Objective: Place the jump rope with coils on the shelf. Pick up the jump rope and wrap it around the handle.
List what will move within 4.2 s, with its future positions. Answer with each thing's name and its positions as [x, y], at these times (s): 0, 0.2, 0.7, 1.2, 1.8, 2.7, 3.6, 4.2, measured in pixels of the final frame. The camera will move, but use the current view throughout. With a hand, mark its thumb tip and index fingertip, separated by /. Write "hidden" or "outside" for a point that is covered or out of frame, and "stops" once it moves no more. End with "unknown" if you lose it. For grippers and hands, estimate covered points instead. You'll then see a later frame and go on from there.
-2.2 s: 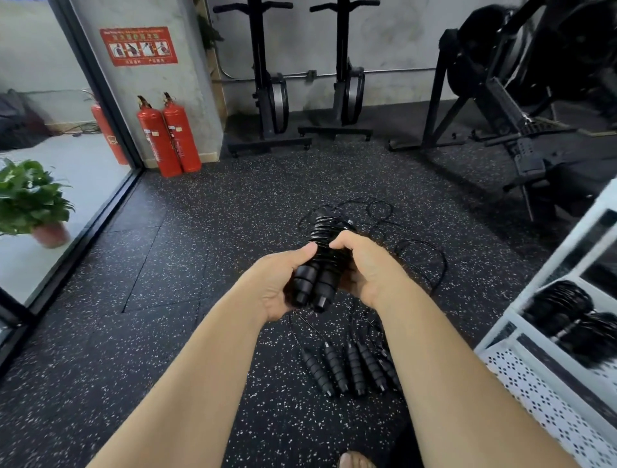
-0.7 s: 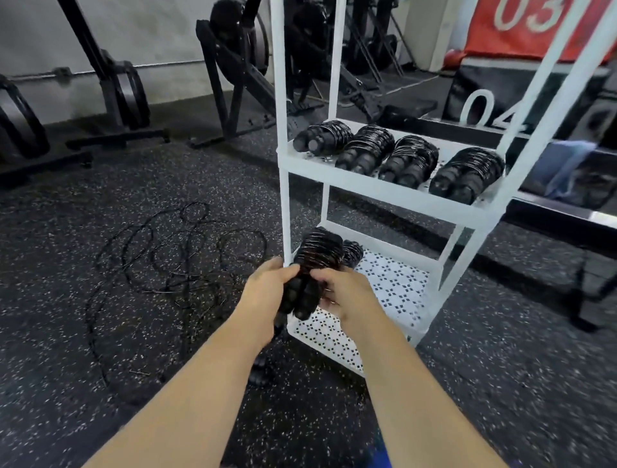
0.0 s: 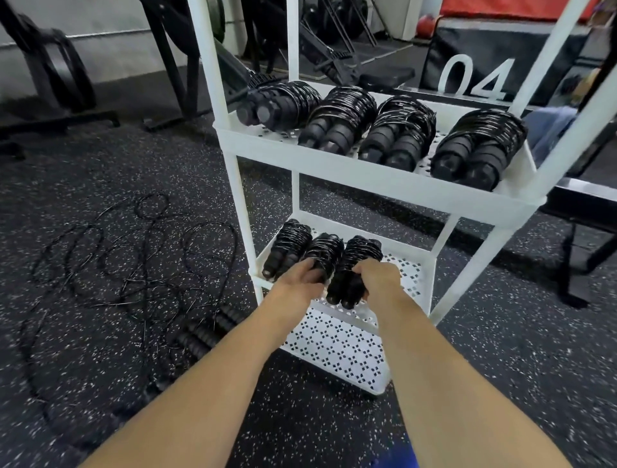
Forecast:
black jump rope with foam handles: [143, 399] [143, 399] [143, 399] [143, 399] [143, 399] [143, 399] [99, 443] [84, 467]
left hand: [319, 291]/[313, 261] [318, 291]/[312, 262] [295, 288]/[291, 254] outside outside [131, 412]/[60, 447] outside/[113, 433] [102, 457]/outside
right hand: [353, 270]/[356, 269] [353, 277]/[354, 278] [336, 267]/[336, 272] [116, 326]/[106, 335] outside [115, 364]/[101, 366] [117, 377]/[97, 379] [113, 381]/[93, 383]

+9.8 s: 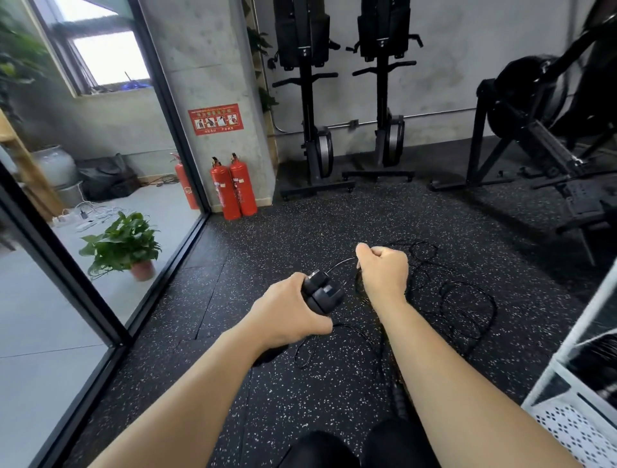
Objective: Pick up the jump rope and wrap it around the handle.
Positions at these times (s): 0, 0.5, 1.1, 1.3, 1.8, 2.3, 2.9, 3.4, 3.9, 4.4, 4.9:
black jump rope with foam handles: [304, 309] [321, 297] [315, 296] [294, 285] [275, 283] [304, 296] [288, 282] [275, 297] [277, 311] [293, 290] [296, 297]
left hand: [329, 323]/[312, 301] [348, 303]/[332, 290] [338, 312]/[316, 296] [311, 300]/[295, 284] [282, 284]/[268, 279] [324, 298]/[310, 280] [309, 296]/[291, 283] [311, 303]/[291, 293] [318, 311]/[308, 301] [328, 291]/[314, 275] [332, 299]/[318, 284]
right hand: [360, 251]/[362, 271] [320, 269]/[306, 280] [330, 289]/[334, 295] [335, 270]/[350, 291] [299, 256]/[334, 274] [300, 234]/[339, 251] [314, 266]/[308, 284] [295, 275]/[300, 294] [303, 273]/[306, 295] [319, 259]/[317, 278] [322, 263]/[328, 285]

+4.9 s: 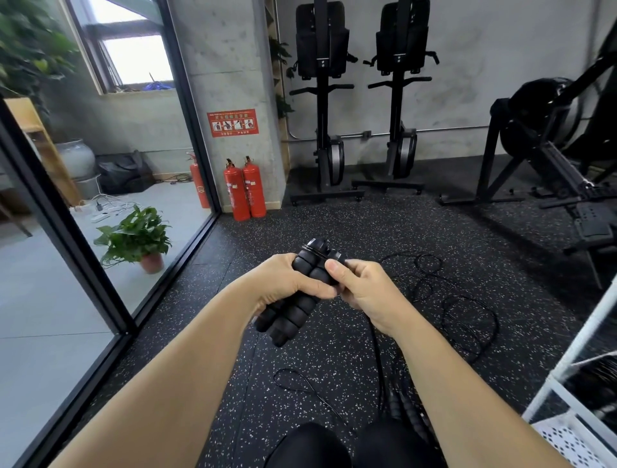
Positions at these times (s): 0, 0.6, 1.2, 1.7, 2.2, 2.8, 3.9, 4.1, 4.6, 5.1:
black jump rope with foam handles: [301, 291] [307, 294] [305, 288] [330, 282] [347, 301] [353, 290] [345, 276] [344, 275] [328, 270] [364, 302]
left hand: [334, 295]/[322, 281] [334, 299]/[326, 284] [333, 285]/[314, 275] [323, 292]/[319, 276] [333, 310]/[333, 296] [361, 324]/[354, 297] [363, 301]/[331, 272] [359, 290]/[332, 272] [329, 283]/[314, 264] [347, 309]/[353, 284]
right hand: [327, 261]/[331, 281] [329, 266]/[327, 284] [349, 279]/[355, 294] [341, 252]/[370, 276] [337, 245]/[367, 268] [372, 268]/[372, 275] [354, 269]/[356, 286] [358, 269]/[362, 293] [353, 242]/[382, 269] [343, 235]/[378, 259]

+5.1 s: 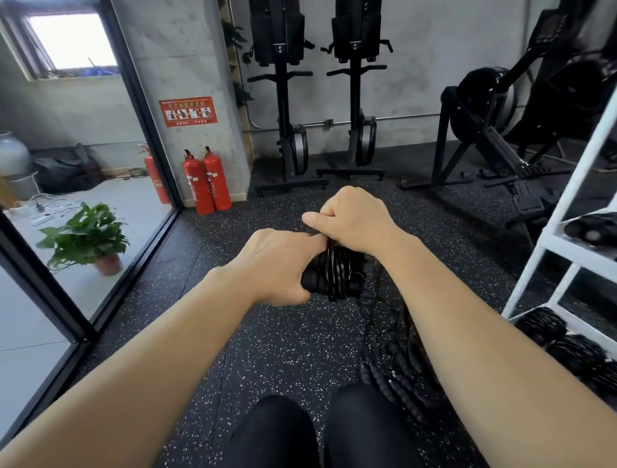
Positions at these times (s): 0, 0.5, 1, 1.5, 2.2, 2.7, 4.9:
black jump rope with foam handles: [326, 272] [331, 274] [318, 255] [288, 247] [288, 254] [260, 257] [306, 264]
left hand: [310, 281]/[314, 256] [317, 298]/[322, 263] [328, 284]/[326, 241] [301, 268]/[289, 241] [299, 266]/[285, 258] [270, 269]/[258, 267] [305, 283]/[304, 261]
right hand: [303, 210]/[337, 231] [307, 231]/[337, 250] [326, 252]/[322, 259] [294, 240]/[301, 260] [295, 246]/[299, 260] [298, 253]/[314, 272] [319, 276]/[316, 285]

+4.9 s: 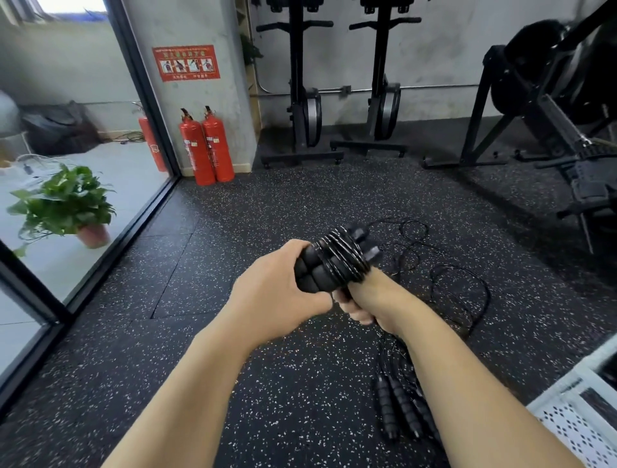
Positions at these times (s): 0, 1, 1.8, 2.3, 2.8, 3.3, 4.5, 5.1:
black jump rope with foam handles: [328, 263] [257, 252] [335, 314] [337, 310] [323, 264] [278, 250] [353, 321] [364, 319]
left hand: [326, 296]/[325, 259] [260, 273]/[247, 253] [306, 316]/[326, 287] [314, 334]/[337, 290] [319, 299]/[319, 245] [277, 273]/[258, 242] [337, 324]/[337, 296] [344, 349]/[352, 295]
right hand: [344, 280]/[340, 296] [283, 260]/[314, 288] [312, 269]/[347, 279] [325, 257]/[344, 287] [332, 278]/[325, 297] [298, 285]/[305, 310] [314, 243]/[371, 277] [313, 265]/[352, 299]

